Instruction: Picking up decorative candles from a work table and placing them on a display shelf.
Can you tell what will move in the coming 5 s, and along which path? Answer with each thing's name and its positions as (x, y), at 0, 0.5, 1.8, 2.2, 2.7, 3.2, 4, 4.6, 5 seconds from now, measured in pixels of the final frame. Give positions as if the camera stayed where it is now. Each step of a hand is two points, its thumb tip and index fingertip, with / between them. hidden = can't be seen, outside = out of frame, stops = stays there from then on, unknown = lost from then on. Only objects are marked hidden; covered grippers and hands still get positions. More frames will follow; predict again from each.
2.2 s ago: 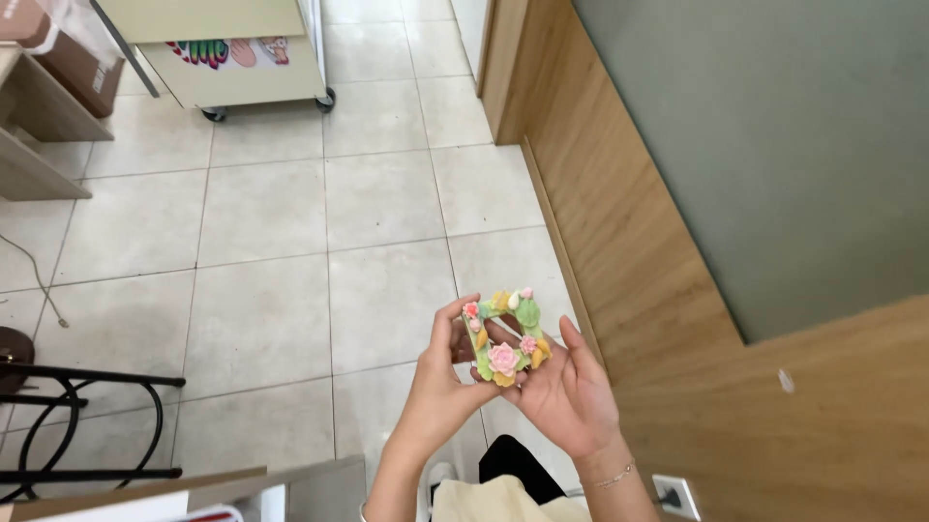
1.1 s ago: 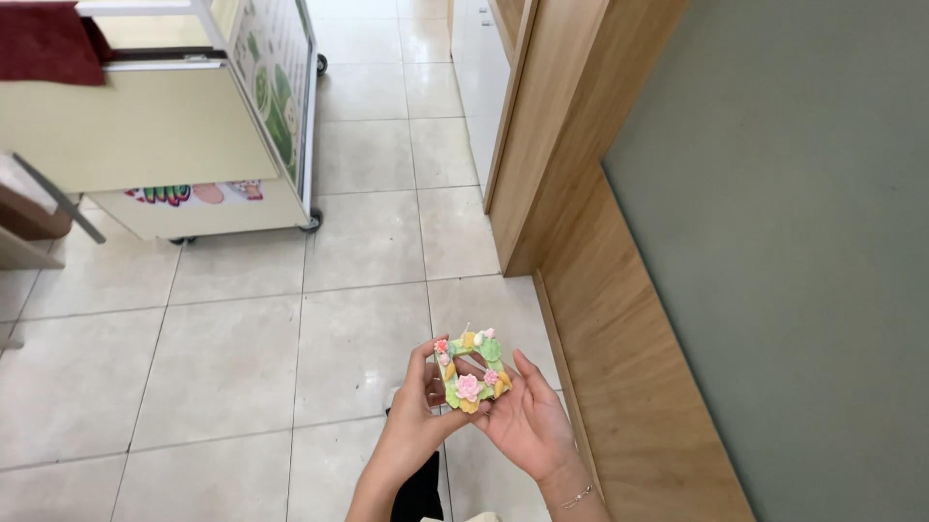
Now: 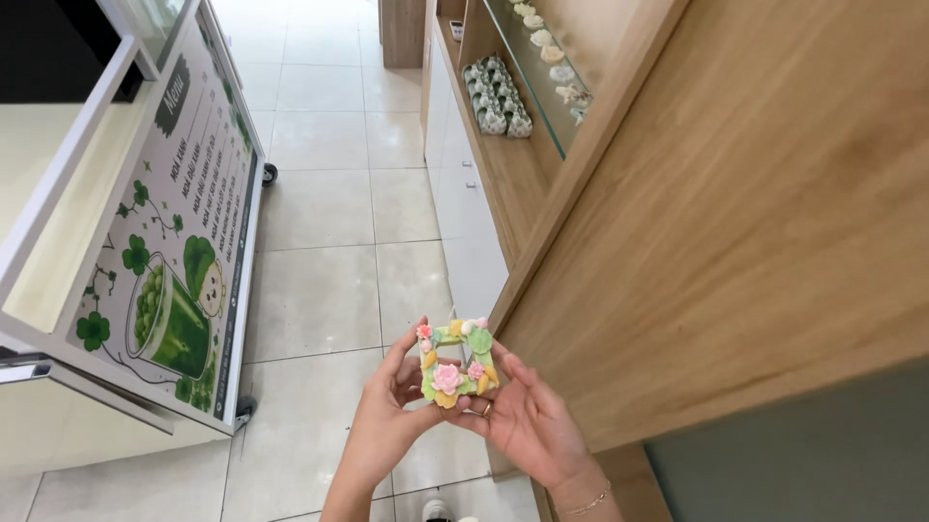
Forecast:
green square frame candle with pink flowers: (456, 361) (404, 192) outside outside outside outside outside outside outside
left hand: (460, 404)/(428, 318) (403, 226)/(390, 172) outside outside outside outside outside outside outside
right hand: (516, 358)/(472, 332) (447, 183)/(425, 172) outside outside outside outside outside outside outside

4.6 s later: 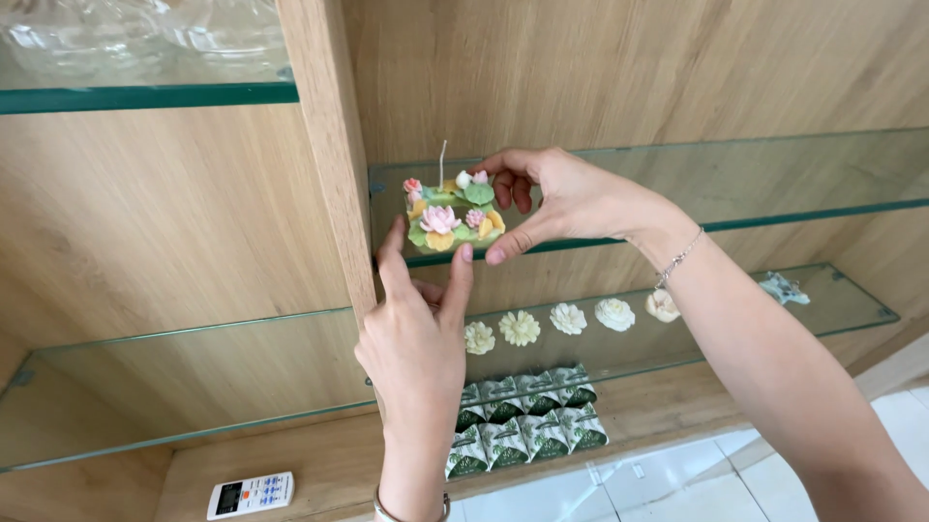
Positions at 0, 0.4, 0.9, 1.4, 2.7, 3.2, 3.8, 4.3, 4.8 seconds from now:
left hand: (466, 257)/(398, 222) (468, 279)/(369, 230) (667, 428)/(631, 380) outside outside outside outside outside outside
right hand: (494, 266)/(476, 185) (503, 270)/(510, 129) (862, 442)/(857, 420) outside outside outside outside outside outside

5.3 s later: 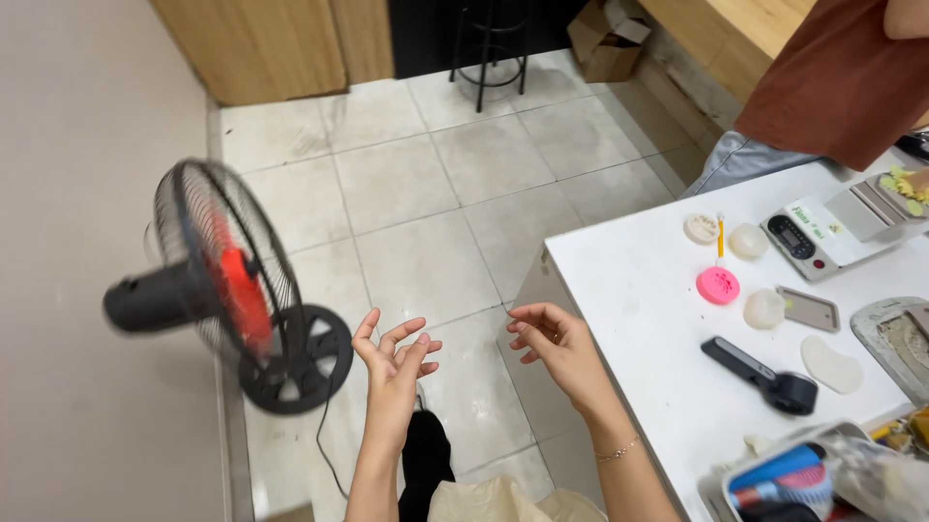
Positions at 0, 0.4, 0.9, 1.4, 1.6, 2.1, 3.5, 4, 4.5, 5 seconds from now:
left hand: (423, 338)/(377, 311) (403, 138)/(374, 125) (440, 30)/(415, 28) outside outside outside outside outside outside outside
right hand: (522, 324)/(511, 315) (493, 156)/(486, 153) (514, 41)/(509, 42) outside outside outside outside outside outside outside

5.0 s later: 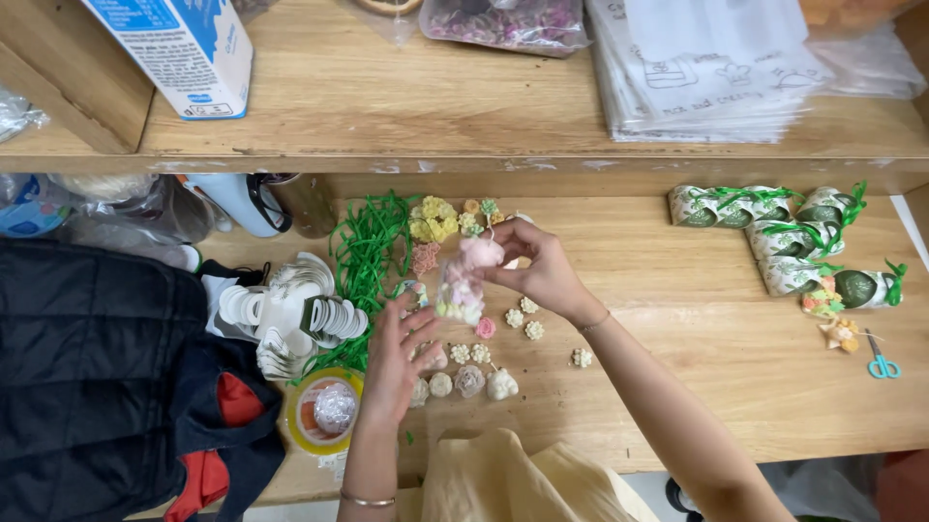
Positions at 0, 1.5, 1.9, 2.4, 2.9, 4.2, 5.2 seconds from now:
pink bear candle with floral base: (469, 278) (519, 340) (513, 335) (514, 309) (547, 346) (554, 345) outside
left hand: (388, 308)/(410, 295) (482, 314)/(530, 316) (465, 307)/(504, 295) (502, 330)/(486, 281) (549, 428)/(488, 312) (515, 324)/(548, 297) outside
right hand: (480, 275)/(486, 243) (549, 263)/(540, 262) (587, 270)/(576, 270) (594, 298)/(524, 283) (617, 339)/(561, 285) (614, 328)/(577, 314) outside

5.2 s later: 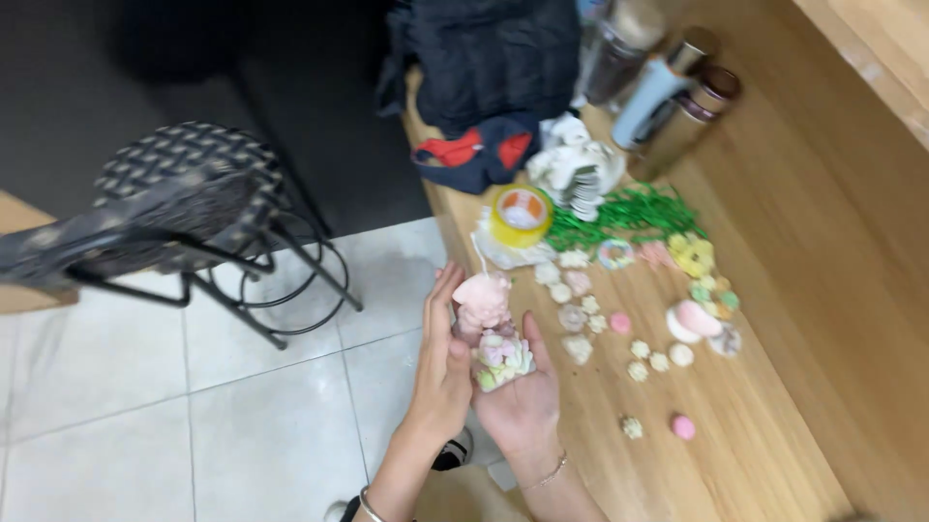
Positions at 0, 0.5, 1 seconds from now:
pink bear candle with floral base: (492, 331) (121, 481) outside
left hand: (458, 342)/(453, 269) outside/(21, 488) outside
right hand: (528, 318)/(487, 297) (193, 424)/(122, 436) outside

